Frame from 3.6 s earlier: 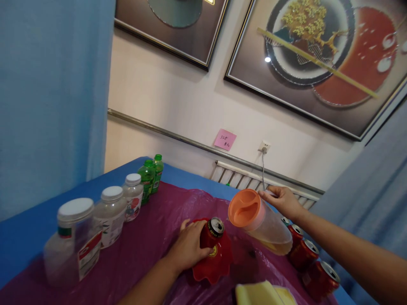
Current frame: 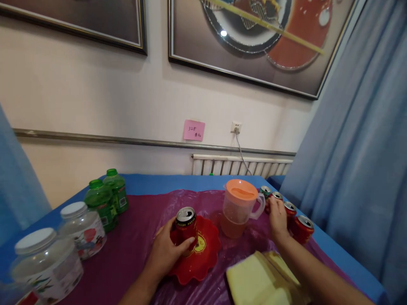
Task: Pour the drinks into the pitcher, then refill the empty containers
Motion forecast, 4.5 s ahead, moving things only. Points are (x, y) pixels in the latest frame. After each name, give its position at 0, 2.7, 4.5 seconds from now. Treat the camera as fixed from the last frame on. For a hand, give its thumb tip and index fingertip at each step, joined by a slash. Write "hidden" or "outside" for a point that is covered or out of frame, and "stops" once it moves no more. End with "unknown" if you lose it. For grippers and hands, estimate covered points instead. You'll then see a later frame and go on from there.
red drink can with black rim: (186, 229) (324, 255) (324, 255)
left hand: (190, 236)/(181, 218) (172, 226)/(172, 217) unknown

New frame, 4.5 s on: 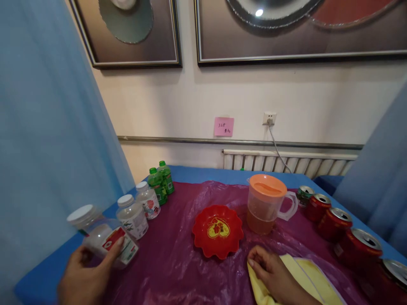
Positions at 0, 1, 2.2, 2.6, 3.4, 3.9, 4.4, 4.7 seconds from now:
clear pitcher with orange lid: (265, 204) (265, 204) (265, 204) (265, 204) (265, 204) (260, 201) (261, 192) (258, 184)
clear bottle with red and green label: hidden (205, 209) (213, 217) (212, 214) (208, 208) (209, 211) (210, 212) (212, 212)
white bottle cap: hidden (230, 216) (239, 228) (240, 230) (234, 266) (234, 266) hidden hidden
right hand: (249, 260)/(250, 266) (228, 216)/(231, 217) (244, 242)/(233, 230) (242, 237)/(237, 222) (275, 229)/(281, 220) (285, 186)/(286, 199) (273, 162)/(284, 177) (261, 150)/(278, 164)

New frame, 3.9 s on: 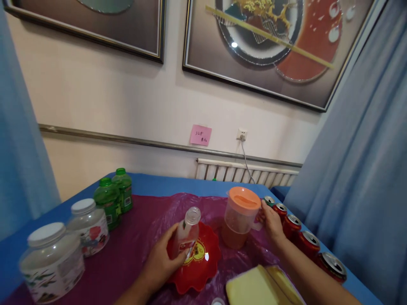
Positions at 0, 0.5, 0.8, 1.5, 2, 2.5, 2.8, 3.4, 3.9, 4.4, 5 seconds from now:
clear pitcher with orange lid: (240, 218) (242, 208) (242, 201) (236, 199) (235, 199) (235, 199) (235, 200) (237, 198) stops
clear bottle with red and green label: (186, 236) (188, 237) (191, 237) (192, 237) stops
left hand: (185, 247)/(180, 224) (187, 250)/(183, 226) (189, 253)/(184, 228) (190, 256)/(185, 229) (191, 257)/(186, 231) stops
right hand: (263, 202)/(262, 213) (255, 179)/(262, 193) (248, 167)/(260, 180) (232, 167)/(251, 175) (229, 169)/(248, 175) (228, 170)/(248, 175) (228, 170)/(249, 175) (230, 168)/(251, 173) stops

